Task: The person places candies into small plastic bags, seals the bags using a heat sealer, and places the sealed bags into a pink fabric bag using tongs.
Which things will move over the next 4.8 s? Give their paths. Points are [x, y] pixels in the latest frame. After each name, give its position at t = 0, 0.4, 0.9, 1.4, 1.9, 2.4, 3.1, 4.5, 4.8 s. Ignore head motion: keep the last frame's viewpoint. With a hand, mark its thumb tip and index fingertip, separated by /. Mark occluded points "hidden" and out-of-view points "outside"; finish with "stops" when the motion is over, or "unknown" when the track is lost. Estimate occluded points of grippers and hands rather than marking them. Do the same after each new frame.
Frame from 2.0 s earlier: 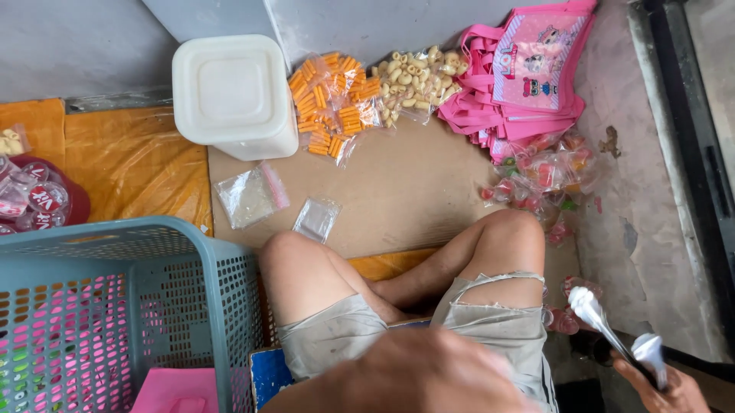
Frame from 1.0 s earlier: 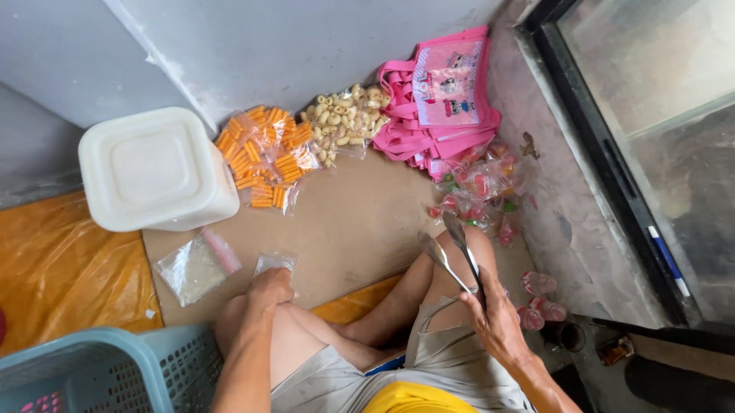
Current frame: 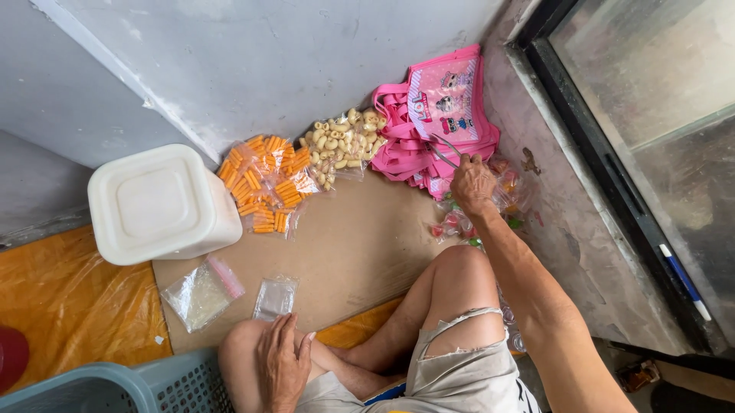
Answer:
metal tongs: [448, 153] [447, 141] [383, 347] [386, 367] [400, 285] [400, 282] [357, 262] [362, 264] [371, 248]
pink fabric bag with cartoon print: [446, 100] [446, 101] [319, 297] [339, 316] [355, 305] [358, 303] [347, 321] [350, 320] [342, 318]
left hand: [312, 334]/[295, 316] [312, 332]/[297, 315] [292, 297]/[311, 282] [325, 321]/[335, 292] [350, 326]/[342, 307] [362, 336]/[363, 313] [322, 333]/[322, 318] [350, 320]/[347, 307] [331, 320]/[329, 307]
right hand: [464, 172]/[465, 162] [461, 154]/[462, 152] [403, 358]/[396, 341] [420, 390]/[407, 371] [370, 318]/[383, 321] [365, 319]/[375, 320] [351, 300]/[363, 311] [351, 306]/[360, 307] [372, 284]/[389, 271]

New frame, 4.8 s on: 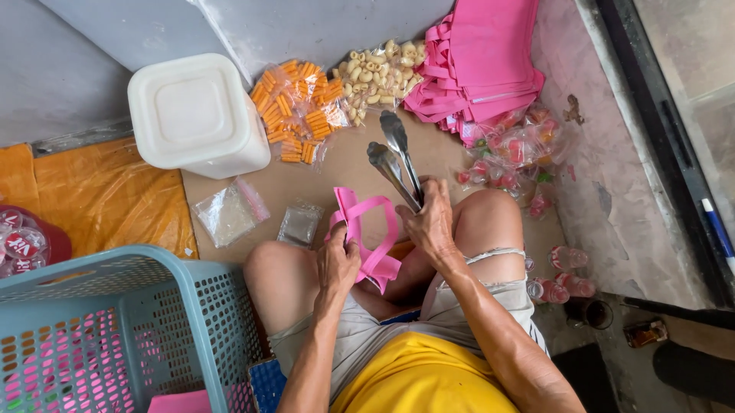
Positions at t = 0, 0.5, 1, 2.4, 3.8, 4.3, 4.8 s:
metal tongs: [400, 170] [384, 191] [379, 205] [404, 191] [550, 211] [515, 213] [613, 180]
pink fabric bag with cartoon print: [363, 239] [366, 240] [361, 233] [366, 219] [355, 224] [372, 212] [372, 215]
left hand: [352, 239]/[350, 229] [369, 243]/[363, 229] [353, 233]/[361, 235] [359, 236]/[359, 236] [341, 240]/[334, 210] [352, 233]/[343, 202] [353, 235]/[344, 204]
right hand: [398, 206]/[415, 195] [359, 235]/[372, 230] [358, 245]/[372, 239] [381, 227]/[387, 225] [544, 239]/[556, 236] [506, 225]/[514, 224] [546, 196]/[563, 190]

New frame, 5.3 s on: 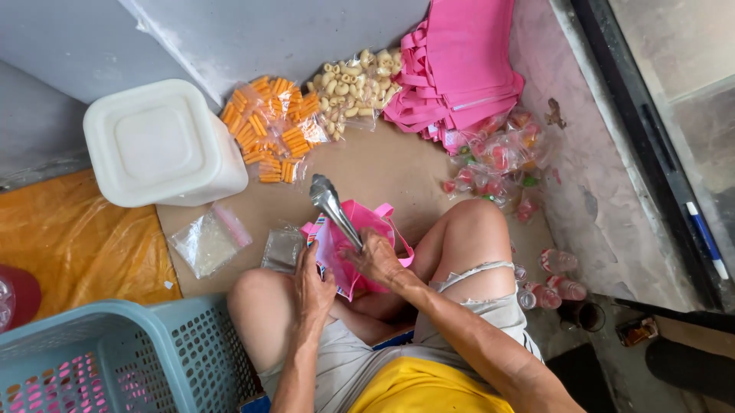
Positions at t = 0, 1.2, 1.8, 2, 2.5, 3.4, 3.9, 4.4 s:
metal tongs: [339, 216] [546, 183] [521, 187] [526, 187] [413, 251] [384, 132] [412, 127] [380, 136]
small sealed drink cup: hidden [364, 245] [364, 244] [364, 244] [358, 245] [348, 247] stops
clear packet of jelly candies: hidden [511, 153] [511, 153] [512, 153] [363, 241] [326, 260] stops
left hand: [330, 269]/[319, 239] [334, 275]/[310, 239] [337, 272]/[311, 239] [338, 271]/[310, 239] [340, 279]/[310, 238] [332, 275]/[299, 235] stops
right hand: [343, 249]/[354, 242] [549, 203]/[535, 220] [524, 203]/[522, 217] [533, 206]/[528, 217] [443, 262]/[442, 275] [394, 147]/[400, 149] [424, 147]/[430, 146] [387, 152]/[396, 151]

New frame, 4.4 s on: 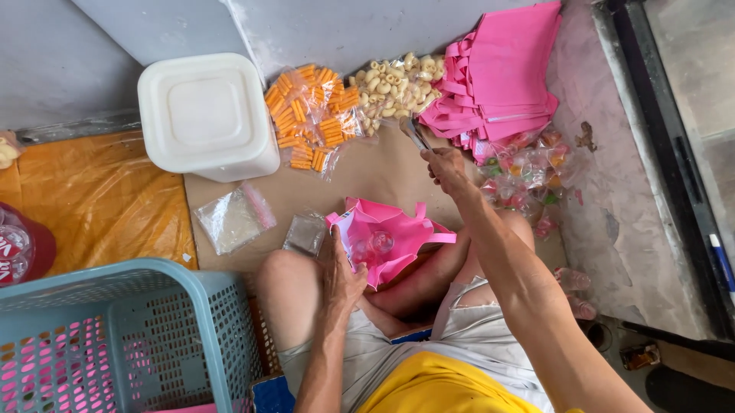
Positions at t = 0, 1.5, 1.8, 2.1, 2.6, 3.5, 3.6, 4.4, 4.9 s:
metal tongs: [418, 135] [368, 151] [362, 146] [401, 182] [400, 270] [402, 194] [397, 198] [377, 208] [396, 206]
pink fabric bag with cartoon print: [382, 241] [374, 239] [376, 238] [380, 237] [384, 243] [371, 246] [368, 247] [360, 246] [366, 245]
clear packet of cream-coloured snacks: [404, 103] [339, 234] [343, 236] [345, 235] [355, 241] hidden hidden hidden hidden
clear packet of orange stick snacks: [333, 131] [333, 131] [332, 128] [352, 156] [364, 252] [365, 261] hidden hidden hidden
left hand: [361, 262]/[332, 221] [357, 270]/[330, 225] [359, 268]/[331, 223] [360, 267]/[330, 224] [364, 274]/[336, 225] [350, 257]/[346, 235] [351, 258]/[338, 238] [352, 253]/[353, 242] [353, 251]/[356, 242]
right hand: [425, 152]/[431, 153] [375, 167]/[382, 174] [373, 163]/[378, 163] [424, 207]/[422, 198] [425, 288]/[428, 273] [392, 239]/[400, 238] [382, 242]/[393, 240] [368, 251]/[372, 247] [376, 253]/[382, 245]

